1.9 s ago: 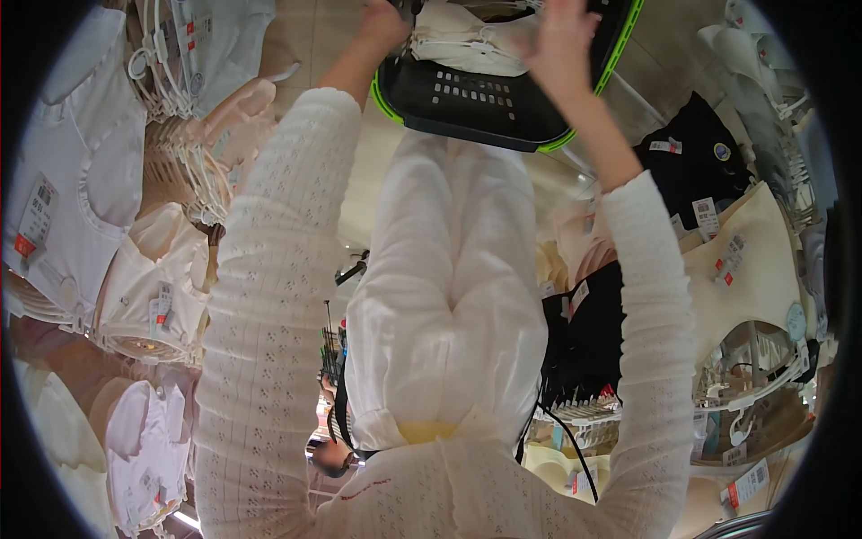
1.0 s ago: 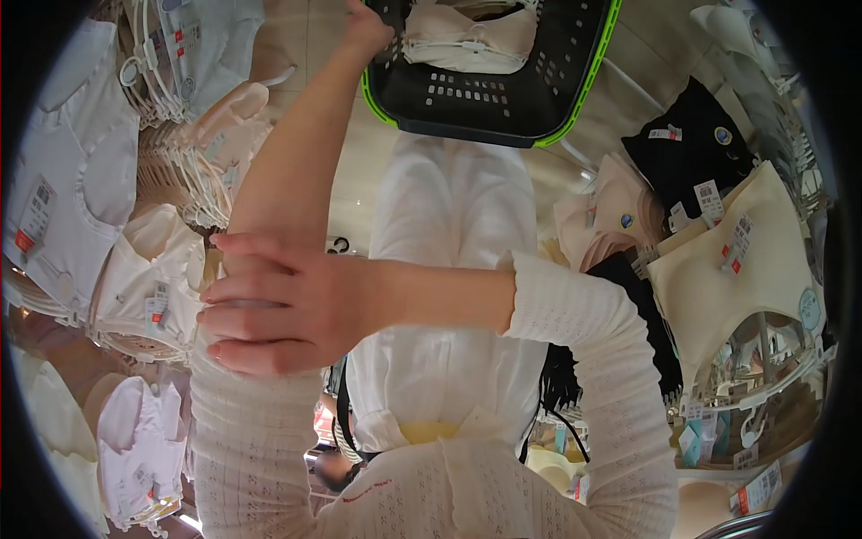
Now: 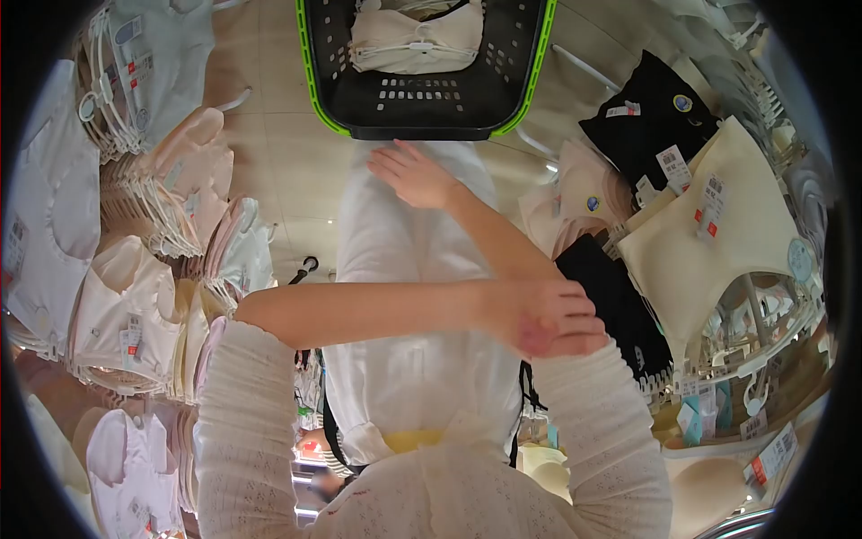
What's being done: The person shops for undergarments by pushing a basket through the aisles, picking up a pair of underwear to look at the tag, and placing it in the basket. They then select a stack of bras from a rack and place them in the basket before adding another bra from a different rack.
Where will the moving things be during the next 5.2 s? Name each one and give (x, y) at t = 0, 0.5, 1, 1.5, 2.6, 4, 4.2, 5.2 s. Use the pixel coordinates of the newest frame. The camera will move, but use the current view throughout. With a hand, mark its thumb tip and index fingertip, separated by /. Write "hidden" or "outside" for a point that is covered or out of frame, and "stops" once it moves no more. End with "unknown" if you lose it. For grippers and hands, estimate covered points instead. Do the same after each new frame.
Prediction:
black shopping basket with green rim: (422, 65) (422, 65) (422, 65) (422, 65) (385, 5) outside outside outside
left hand: (568, 345)/(601, 337) (597, 400)/(627, 388) (395, 325)/(409, 297) (330, 79)/(291, 51) (319, 62)/(287, 53) (323, 82)/(296, 59) (315, 98)/(302, 80) (382, 192)/(380, 180)
right hand: (399, 184)/(372, 165) (427, 184)/(404, 162) (471, 214)/(455, 191) (455, 97)/(445, 67) (420, 36)/(426, 25) (541, 126)/(554, 98) (511, 224)/(526, 201) (490, 293)/(488, 288)

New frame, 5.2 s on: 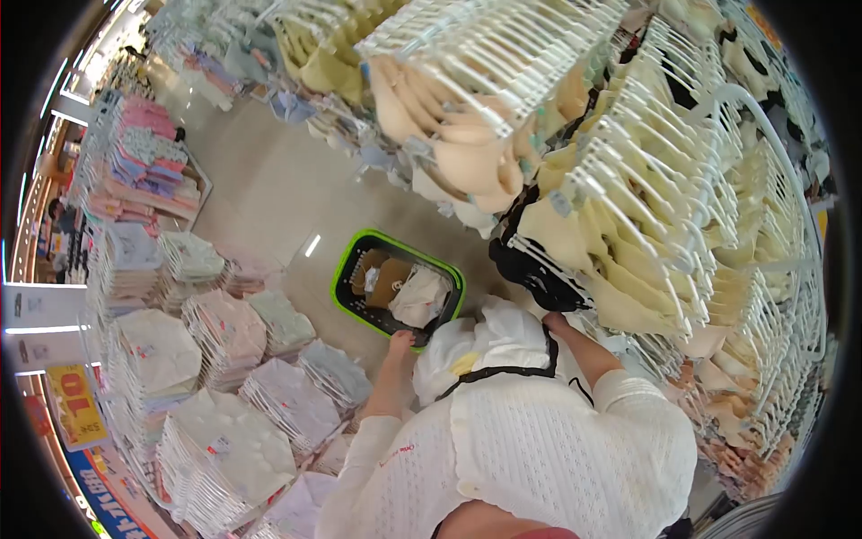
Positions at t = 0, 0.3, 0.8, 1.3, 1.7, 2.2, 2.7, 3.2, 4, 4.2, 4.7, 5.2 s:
stack of pale yellow bras on hangers: (620, 236) (620, 236) (620, 236) (620, 236) (658, 222) (656, 198) (647, 196) (639, 194) (648, 195) (644, 204) (590, 235) (529, 267)
left hand: (411, 331)/(413, 332) (462, 250)/(463, 246) (661, 250)/(703, 194) (686, 229)/(706, 153) (679, 189)/(696, 155) (661, 179)/(704, 128) (658, 161)/(689, 136) (657, 145)/(677, 135) (678, 147)/(697, 140) (673, 172)/(688, 157) (595, 205)/(614, 186) (513, 269)/(517, 240)
right hand: (539, 320)/(541, 320) (548, 318)/(551, 318) (551, 341)/(553, 339) (568, 330)/(569, 328) (624, 340)/(618, 345) (716, 249)/(752, 219) (702, 217)/(726, 176) (698, 208)/(711, 187) (709, 197)/(719, 183) (700, 211)/(710, 198) (642, 235)/(649, 206) (581, 246)/(573, 222)

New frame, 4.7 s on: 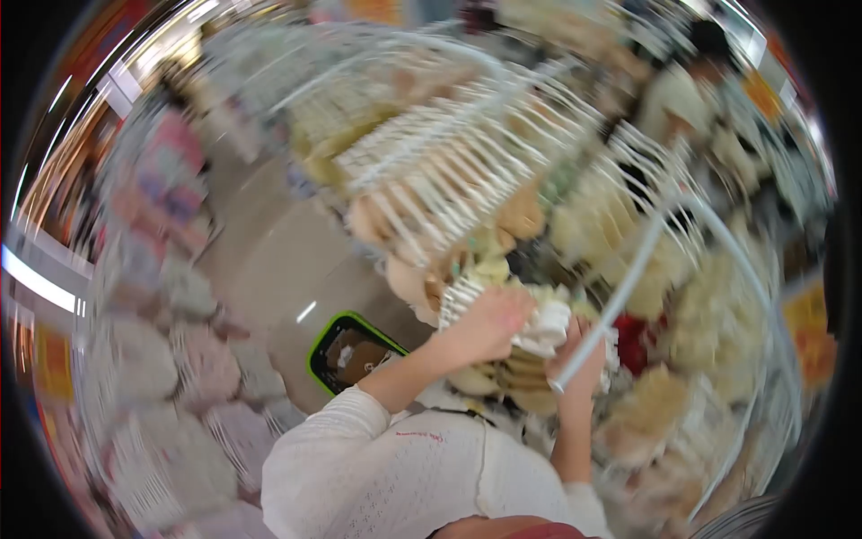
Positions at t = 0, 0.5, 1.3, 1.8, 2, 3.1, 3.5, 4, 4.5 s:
stack of pale yellow bras on hangers: (523, 348) (437, 382) (268, 438) (264, 426) (273, 418) (336, 357) (371, 376) (368, 378) (379, 381)
left hand: (509, 326)/(527, 310) (425, 372)/(431, 349) (265, 427)/(261, 409) (285, 433)/(282, 416) (291, 426)/(290, 413) (328, 421)/(329, 414) (347, 422)/(348, 416) (367, 394)/(359, 384) (382, 404)/(379, 398)
right hand: (557, 353)/(567, 327) (486, 360)/(479, 340) (300, 416)/(291, 401) (304, 441)/(310, 429) (324, 438)/(319, 439) (355, 377)/(353, 373) (399, 387)/(395, 387) (407, 385)/(405, 391) (413, 391)/(409, 393)

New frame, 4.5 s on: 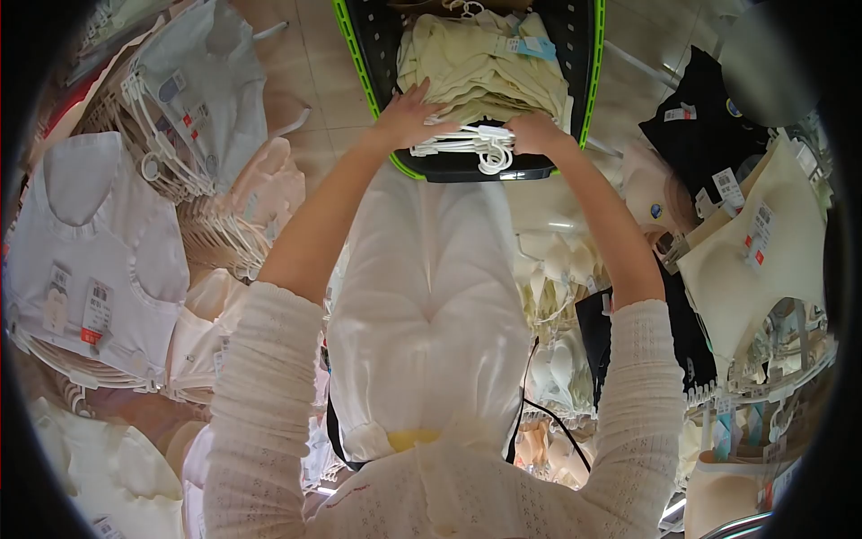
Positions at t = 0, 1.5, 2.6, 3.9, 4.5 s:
left hand: (449, 131)/(444, 97) (425, 145)/(434, 105) (442, 123)/(434, 93) (330, 201)/(334, 177) (384, 230)/(385, 205)
right hand: (518, 146)/(503, 133) (507, 136)/(499, 135) (509, 128)/(501, 111) (458, 276)/(460, 263) (713, 429)/(730, 440)

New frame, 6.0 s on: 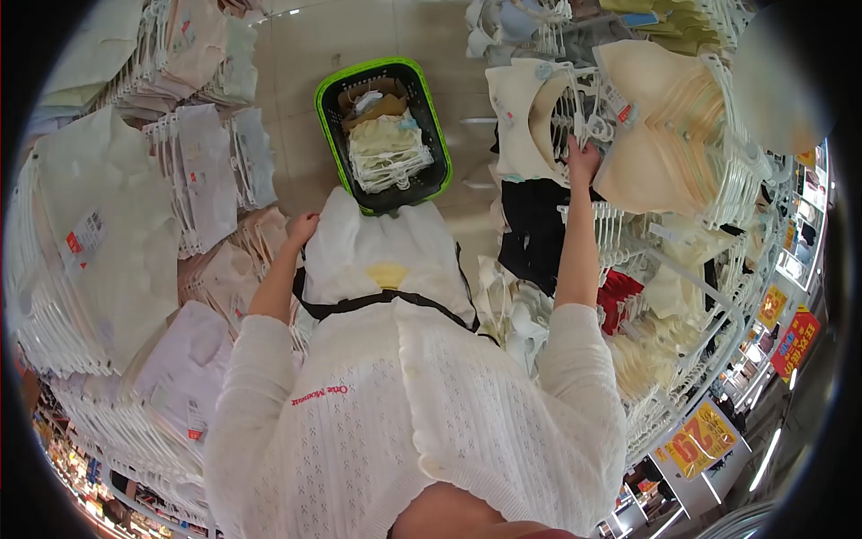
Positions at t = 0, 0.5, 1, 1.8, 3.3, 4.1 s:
cream bras on hangers: (536, 119) (466, 151) (384, 137) (373, 177) (386, 159) (383, 153)
left hand: (317, 216)/(318, 214) (308, 207)/(309, 208) (315, 196)/(317, 198) (332, 185)/(335, 156) (364, 167)/(370, 167) (357, 150)/(357, 130)
right hand: (568, 135)/(571, 139) (470, 167)/(478, 177) (404, 167)/(412, 167) (401, 200)/(410, 197) (399, 121)/(399, 120) (396, 145)/(391, 129)

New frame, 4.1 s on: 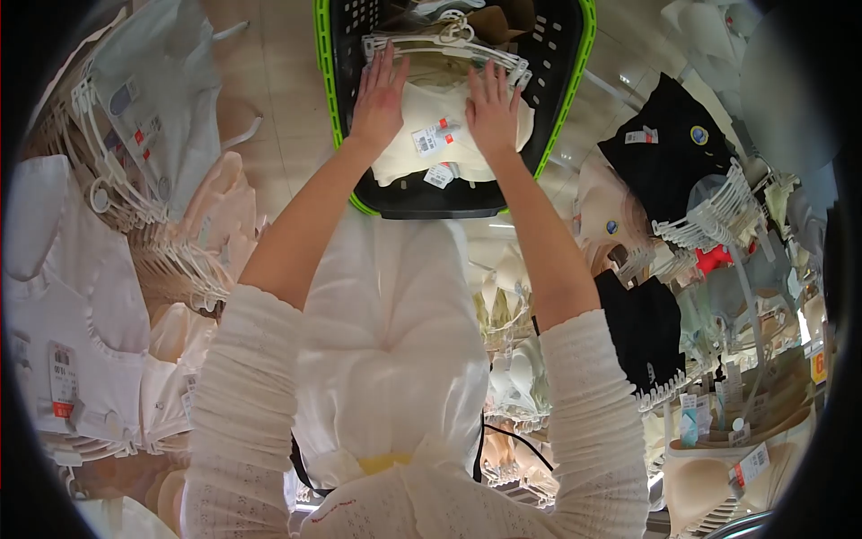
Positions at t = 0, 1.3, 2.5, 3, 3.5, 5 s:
cream bras on hangers: (442, 121) (483, 146) (482, 156) stops
left hand: (389, 94)/(402, 53) (425, 162)/(450, 125) (304, 272)/(304, 251) (324, 277)/(328, 263) (548, 398)/(551, 374) (618, 427)/(612, 411)
right hand: (471, 101)/(475, 68) (462, 204)/(470, 185) (408, 298)/(415, 289) (452, 361)/(452, 349) (491, 331)/(489, 324) (574, 445)/(577, 439)

